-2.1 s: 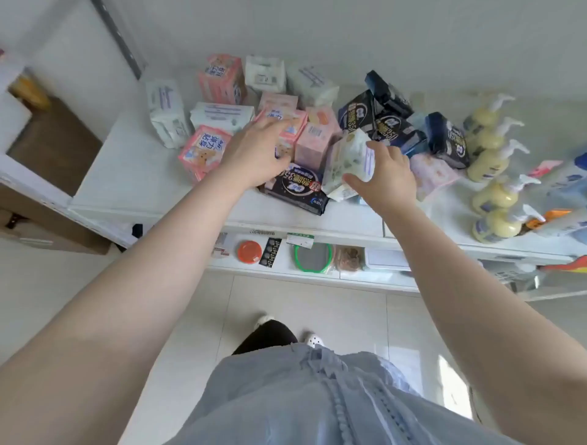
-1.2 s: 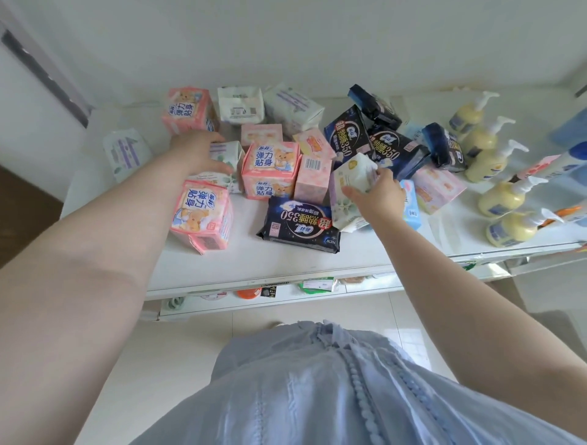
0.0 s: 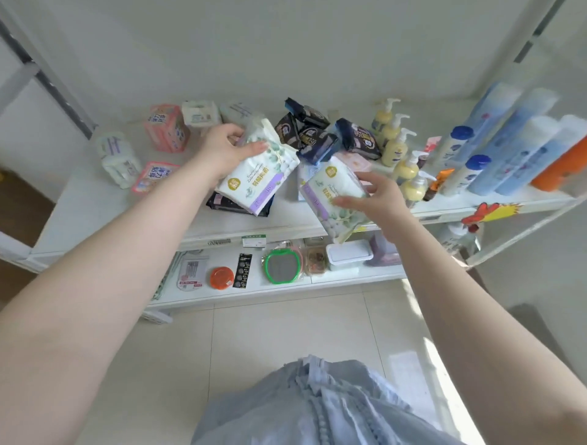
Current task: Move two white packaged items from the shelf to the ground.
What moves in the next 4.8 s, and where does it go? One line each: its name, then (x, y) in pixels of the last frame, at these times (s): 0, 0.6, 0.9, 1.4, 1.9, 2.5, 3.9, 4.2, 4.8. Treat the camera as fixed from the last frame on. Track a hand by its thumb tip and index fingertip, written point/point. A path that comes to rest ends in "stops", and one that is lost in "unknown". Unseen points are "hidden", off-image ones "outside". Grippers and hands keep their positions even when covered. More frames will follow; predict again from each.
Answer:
white pad pack with purple stripes: (260, 170) (320, 287) (390, 304) (406, 315) (375, 313) (368, 316) (372, 299) stops
white pad pack with purple stripes: (334, 198) (397, 349) (448, 367) (434, 350) (372, 343) (372, 338) (376, 317) stops
left hand: (266, 144)/(251, 136) (341, 265)/(324, 247) (410, 293)/(390, 273) (421, 313)/(406, 297) (380, 318)/(373, 305) (361, 313)/(345, 311) (371, 312)/(364, 306) (377, 321)/(365, 312) (393, 361)/(380, 327)
right hand: (334, 202)/(348, 178) (398, 364)/(410, 335) (451, 384)/(451, 342) (441, 361)/(442, 334) (378, 352)/(378, 336) (374, 341)/(391, 328) (382, 312)/(391, 308) (394, 323)/(401, 316) (423, 355)/(413, 323)

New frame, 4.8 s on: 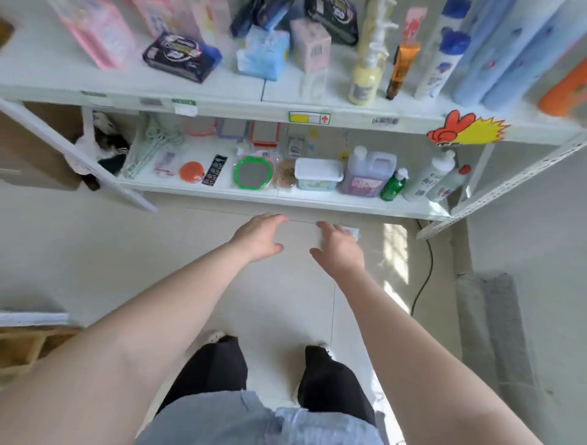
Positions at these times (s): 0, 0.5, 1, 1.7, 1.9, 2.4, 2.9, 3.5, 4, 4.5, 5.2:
white pad pack with purple stripes: hidden outside outside outside outside outside outside outside outside (154, 49) (320, 197)
white pad pack with purple stripes: hidden outside outside outside outside outside outside outside (91, 8) (129, 107) (312, 245)
left hand: (282, 246)/(285, 216) (112, 217)/(126, 178) (41, 104)/(45, 60) outside outside outside outside outside outside (119, 41)/(131, 72) (294, 189)/(299, 208)
right hand: (314, 248)/(320, 220) (166, 227)/(175, 192) (103, 108)/(110, 66) outside outside outside outside outside (74, 2)/outside (113, 113)/(170, 85) (324, 263)/(343, 230)

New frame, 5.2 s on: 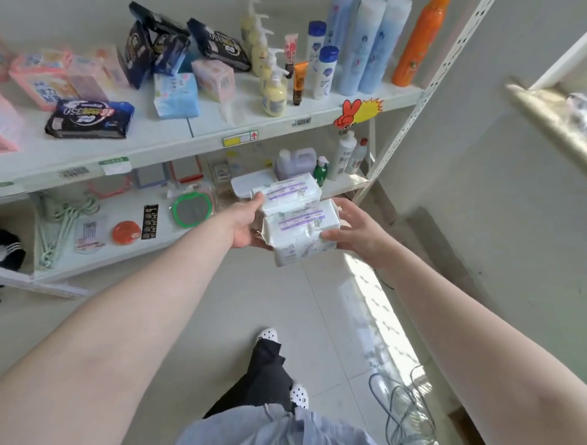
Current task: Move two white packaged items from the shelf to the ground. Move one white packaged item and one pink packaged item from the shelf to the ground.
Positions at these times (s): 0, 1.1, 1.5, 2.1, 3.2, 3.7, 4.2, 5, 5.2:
white pad pack with purple stripes: (288, 194) (313, 252) (306, 255) (305, 256) (301, 259) stops
white pad pack with purple stripes: (304, 230) (322, 267) (312, 269) stops
pink pad pack with bear picture: (7, 124) (7, 124) (7, 124) (7, 124) (7, 124) (7, 124) (7, 124) (7, 124) outside
left hand: (265, 196)/(276, 209) (303, 254)/(302, 257) (297, 257)/(298, 261) (298, 256)/(295, 260) (270, 260)/(262, 238) (76, 266)/(67, 233) outside outside outside
right hand: (321, 238)/(320, 209) (329, 263)/(332, 267) (318, 269)/(320, 268) (314, 269)/(320, 268) (292, 244)/(289, 222) (134, 238)/(133, 207) outside outside outside

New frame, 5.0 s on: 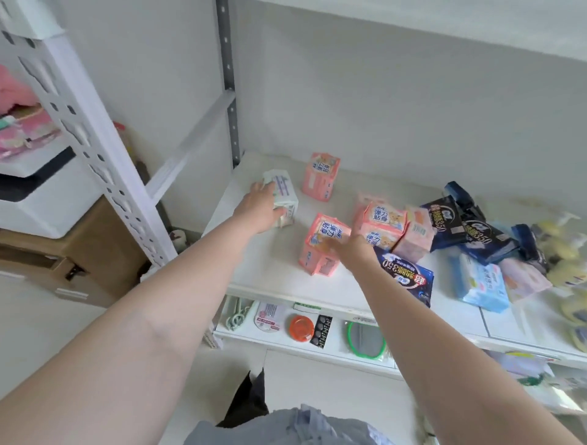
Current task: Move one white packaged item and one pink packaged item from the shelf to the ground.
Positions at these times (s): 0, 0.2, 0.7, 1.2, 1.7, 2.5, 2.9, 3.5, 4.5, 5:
white pad pack with purple stripes: (281, 195) (280, 196) (283, 202) (274, 213) (291, 258) outside outside outside outside outside
pink pad pack with bear picture: (324, 245) (322, 242) (322, 234) (318, 216) (352, 254) outside outside outside outside outside
left hand: (283, 209)/(273, 185) (277, 191)/(264, 180) (287, 194)/(268, 171) (276, 207)/(266, 194) (299, 256)/(278, 242) outside outside outside outside outside
right hand: (324, 236)/(348, 240) (320, 233)/(334, 243) (317, 224)/(332, 248) (313, 218)/(327, 223) (355, 260)/(361, 265) outside outside outside outside outside

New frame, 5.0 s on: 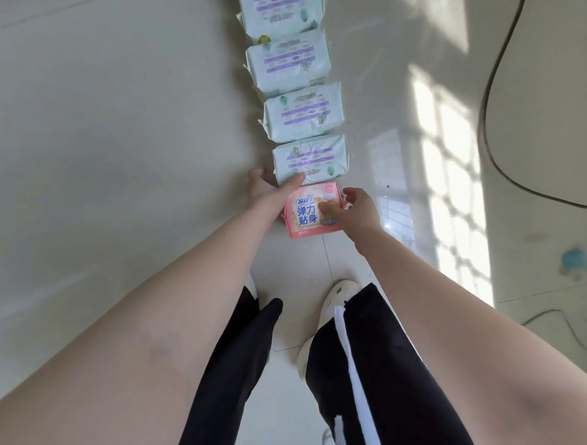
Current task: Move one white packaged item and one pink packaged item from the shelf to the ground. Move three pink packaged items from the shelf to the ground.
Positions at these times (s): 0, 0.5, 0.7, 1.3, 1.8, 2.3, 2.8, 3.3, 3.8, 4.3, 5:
left hand: (302, 174)/(271, 172) (304, 208)/(288, 207) (298, 212)/(272, 205) unknown
right hand: (321, 204)/(343, 191) (318, 202)/(339, 194) (331, 204)/(356, 197) unknown

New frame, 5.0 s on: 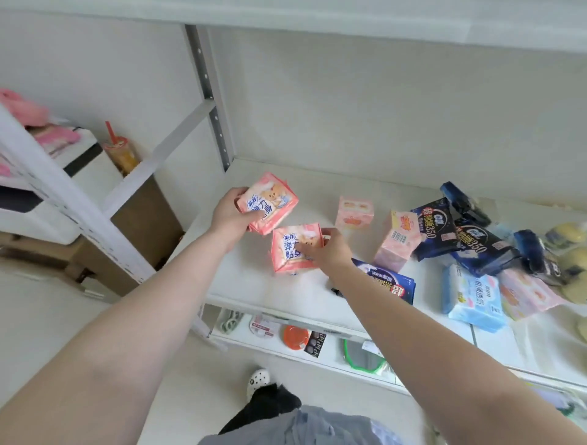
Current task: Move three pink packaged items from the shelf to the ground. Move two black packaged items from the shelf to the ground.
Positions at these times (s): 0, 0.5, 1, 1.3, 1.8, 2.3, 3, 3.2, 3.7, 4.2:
pink pad pack with bear picture: (268, 203) (281, 297) outside outside outside outside outside outside outside outside
pink pad pack with bear picture: (297, 249) (298, 359) outside outside outside outside outside outside outside outside
left hand: (262, 217)/(252, 195) (267, 318)/(265, 289) outside outside outside outside outside outside outside outside
right hand: (297, 246)/(316, 233) (296, 368)/(315, 344) outside outside outside outside outside outside outside outside

